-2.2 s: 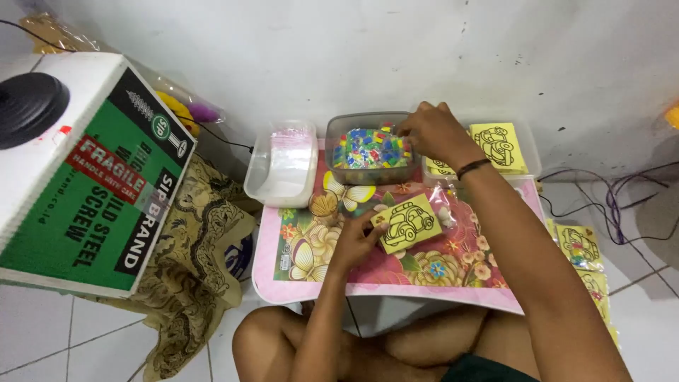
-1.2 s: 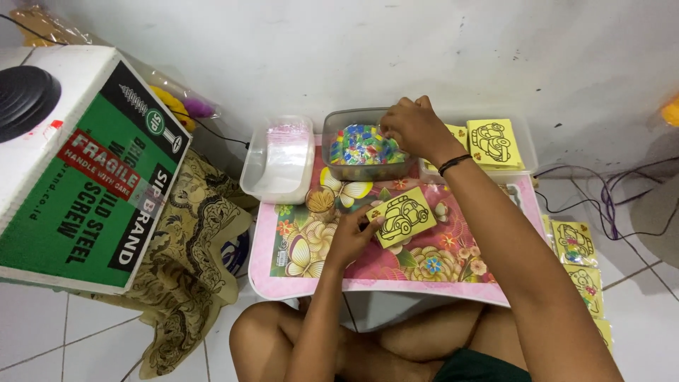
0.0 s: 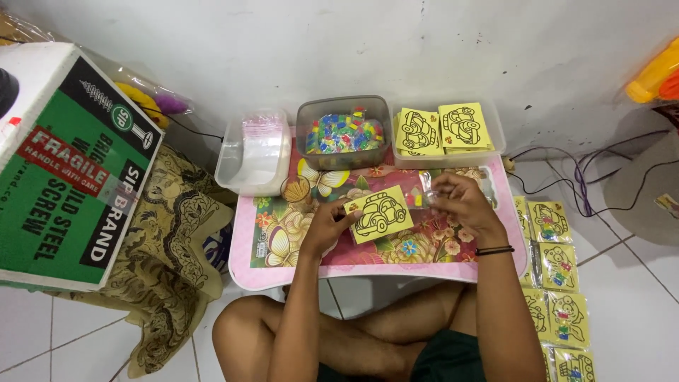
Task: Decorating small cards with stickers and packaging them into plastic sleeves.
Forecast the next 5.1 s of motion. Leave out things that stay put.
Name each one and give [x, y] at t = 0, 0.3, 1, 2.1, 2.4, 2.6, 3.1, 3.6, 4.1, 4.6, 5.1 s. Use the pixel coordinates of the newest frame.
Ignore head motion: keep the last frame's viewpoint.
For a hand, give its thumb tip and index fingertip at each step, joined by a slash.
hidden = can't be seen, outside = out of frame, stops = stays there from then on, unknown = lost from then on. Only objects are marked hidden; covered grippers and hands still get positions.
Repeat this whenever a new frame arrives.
yellow car picture card: [379, 214] [379, 214] [375, 215] [364, 205] [360, 222] [373, 202] [370, 201] [368, 202] [362, 200] stops
clear plastic sleeve: [392, 210] [390, 211] [386, 212] [375, 201] [369, 220] [384, 197] [382, 195] [380, 195] [372, 195] stops
small multicolored packet: [421, 198] [386, 200] [375, 202] [350, 199] hidden hidden hidden hidden [348, 193] stops
wooden toothpick: hidden hidden hidden hidden hidden hidden hidden hidden [367, 152] [409, 188] [395, 194]
left hand: [359, 213]/[360, 217] [359, 216]/[361, 216] [360, 207]/[363, 207] [349, 204]/[353, 207] [348, 206]/[350, 213] [343, 218]/[348, 198] [345, 212]/[349, 194] [350, 209]/[352, 196] [349, 199]/[353, 206] stops
right hand: [431, 201]/[430, 187] [409, 199]/[417, 184] [376, 206]/[381, 202] [449, 150]/[444, 154] [323, 197]/[313, 186] [311, 197]/[306, 190] [304, 201]/[304, 198] [301, 196]/[301, 196] [379, 149]/[382, 144] [424, 185]/[423, 182] [389, 201]/[391, 194]

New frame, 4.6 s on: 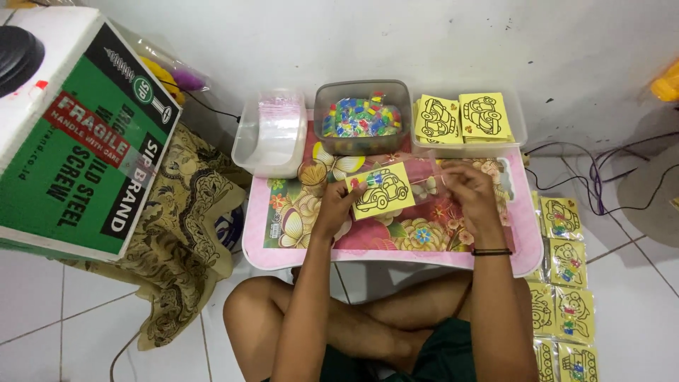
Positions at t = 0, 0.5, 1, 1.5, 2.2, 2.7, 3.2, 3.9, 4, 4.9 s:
yellow car picture card: [380, 190] [381, 192] [382, 191] [382, 183] [396, 210] [394, 210] [399, 210] [465, 209] [513, 228] [548, 377]
clear plastic sleeve: [393, 187] [394, 187] [394, 188] [393, 179] [396, 198] [394, 208] [399, 210] [465, 209] [513, 228] [548, 377]
small multicolored packet: [366, 181] [367, 182] [369, 182] [367, 177] [384, 220] [382, 220] [390, 223] [450, 219] [492, 236] outside
wooden toothpick: [429, 178] [416, 184] hidden hidden hidden hidden hidden hidden hidden hidden
left hand: [365, 184]/[367, 196] [365, 183]/[366, 196] [367, 184]/[368, 197] [365, 180]/[366, 194] [373, 191]/[366, 163] [376, 191]/[378, 178] [373, 193]/[374, 190] [366, 189]/[371, 190] [366, 190]/[371, 192] [372, 192]/[375, 195]
right hand: [444, 176]/[443, 173] [409, 190]/[412, 183] [405, 199]/[403, 188] [419, 182]/[435, 143] [411, 191]/[417, 160] [407, 194]/[410, 183] [409, 188]/[415, 187] [481, 199]/[483, 189] [529, 217]/[531, 208] [560, 376]/[568, 373]

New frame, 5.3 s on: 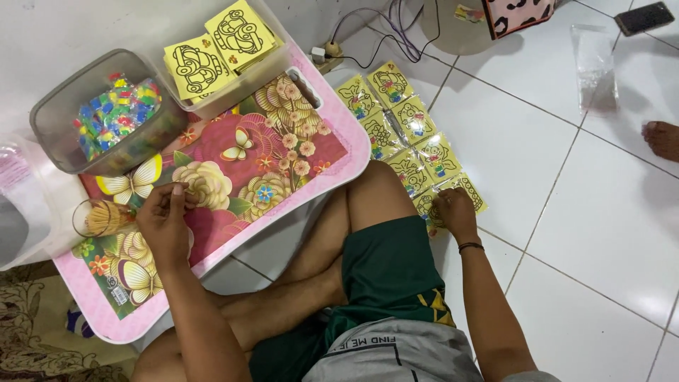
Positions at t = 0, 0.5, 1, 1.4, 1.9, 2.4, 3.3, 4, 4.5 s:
clear plastic sleeve: hidden hidden hidden hidden hidden hidden [146, 181] [187, 186] [200, 182]
left hand: [177, 187]/[186, 186] [178, 187]/[186, 187] [176, 188]/[185, 187] [175, 193]/[182, 191] [186, 190]/[189, 196] [183, 188]/[187, 199] [117, 200]/[152, 173] [173, 190]/[187, 202] [181, 194]/[194, 198]
right hand: [437, 200]/[439, 196] [429, 208]/[433, 207] [433, 170]/[437, 172] [272, 104]/[277, 109] [11, 225]/[5, 215] [65, 229]/[47, 221] [141, 149]/[139, 136] [193, 161]/[198, 167] [206, 162]/[206, 159]

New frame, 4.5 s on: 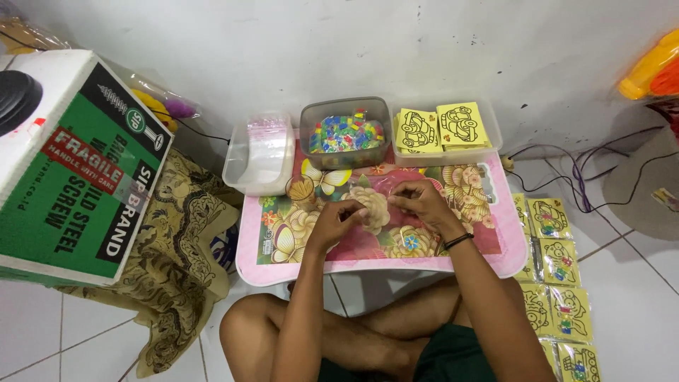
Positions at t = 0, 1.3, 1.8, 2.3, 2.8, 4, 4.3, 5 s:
clear plastic sleeve: [378, 210] [378, 208] [376, 212] [378, 211] [381, 221] [372, 225] [362, 225] [352, 199]
yellow cartoon vehicle card: [462, 124] [462, 124] [462, 124] [457, 127] [405, 164] [396, 206] [396, 206] [386, 184]
left hand: [365, 211]/[367, 218] [370, 208]/[373, 215] [372, 209]/[368, 215] [370, 208]/[369, 213] [372, 216]/[369, 217] [371, 216]/[362, 231] [349, 202]/[363, 223] [328, 192]/[353, 185]
right hand: [390, 199]/[389, 197] [392, 190]/[391, 190] [445, 137]/[442, 129] [459, 132]/[451, 128] [430, 144]/[427, 149] [404, 199]/[398, 191] [402, 204]/[396, 189] [416, 213]/[396, 189]

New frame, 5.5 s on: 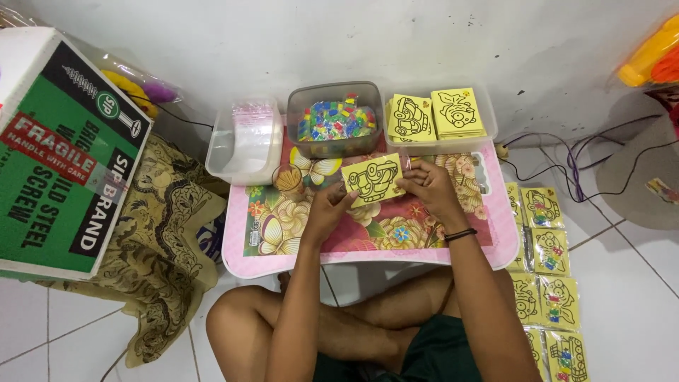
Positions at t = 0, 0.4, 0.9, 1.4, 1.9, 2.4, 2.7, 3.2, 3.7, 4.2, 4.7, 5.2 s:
yellow cartoon vehicle card: [373, 179] [357, 185] [357, 187] [354, 185] [356, 190] [356, 191] [356, 189] [355, 190] [352, 189] stops
small multicolored packet: hidden hidden hidden hidden hidden hidden hidden hidden hidden [349, 115] [419, 167] [407, 176]
left hand: [358, 192]/[361, 193] [354, 195]/[354, 187] [353, 195]/[356, 191] [347, 191]/[348, 191] [352, 198]/[347, 183] [351, 196]/[352, 187] [352, 195]/[355, 195] [348, 195]/[350, 187] [348, 193]/[351, 188] [346, 192]/[348, 189] [347, 188]/[344, 188] [345, 187]/[340, 192]
right hand: [398, 183]/[403, 168] [391, 192]/[386, 180] [398, 176]/[393, 181] [432, 151]/[427, 162] [360, 125]/[354, 129] [355, 138]/[351, 139] [351, 124]/[350, 126] [374, 112]/[373, 108] [348, 139]/[345, 138] [353, 124]/[359, 119] [434, 167]/[426, 158] [418, 172]/[415, 164]

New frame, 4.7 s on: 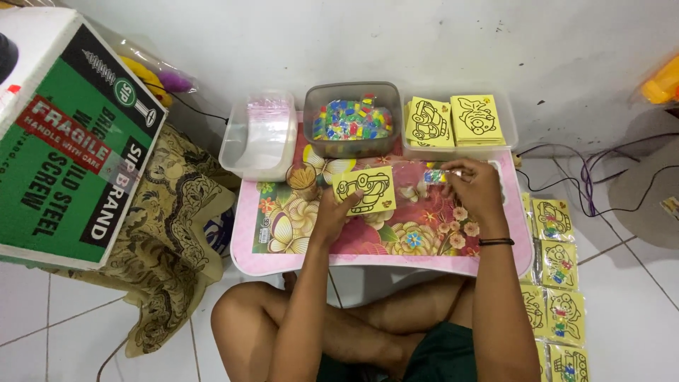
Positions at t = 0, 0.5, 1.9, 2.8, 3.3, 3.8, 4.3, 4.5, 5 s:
clear plastic sleeve: [378, 188] [377, 192] [383, 196] stops
yellow cartoon vehicle card: [364, 191] [363, 194] [371, 198] stops
small multicolored packet: [435, 176] [423, 185] [376, 191] [368, 194] [367, 192] [365, 189] stops
left hand: [361, 194]/[357, 194] [359, 194]/[354, 198] [364, 197]/[366, 199] [361, 198]/[364, 184] [361, 197]/[370, 199] [353, 188]/[365, 197] stops
right hand: [450, 177]/[442, 167] [434, 181]/[431, 173] [389, 191]/[401, 197] [383, 197]/[388, 189] [378, 193]/[384, 189] [384, 193]/[389, 189] [392, 196]/[394, 186] [394, 192]/[393, 182] [386, 196]/[389, 189]

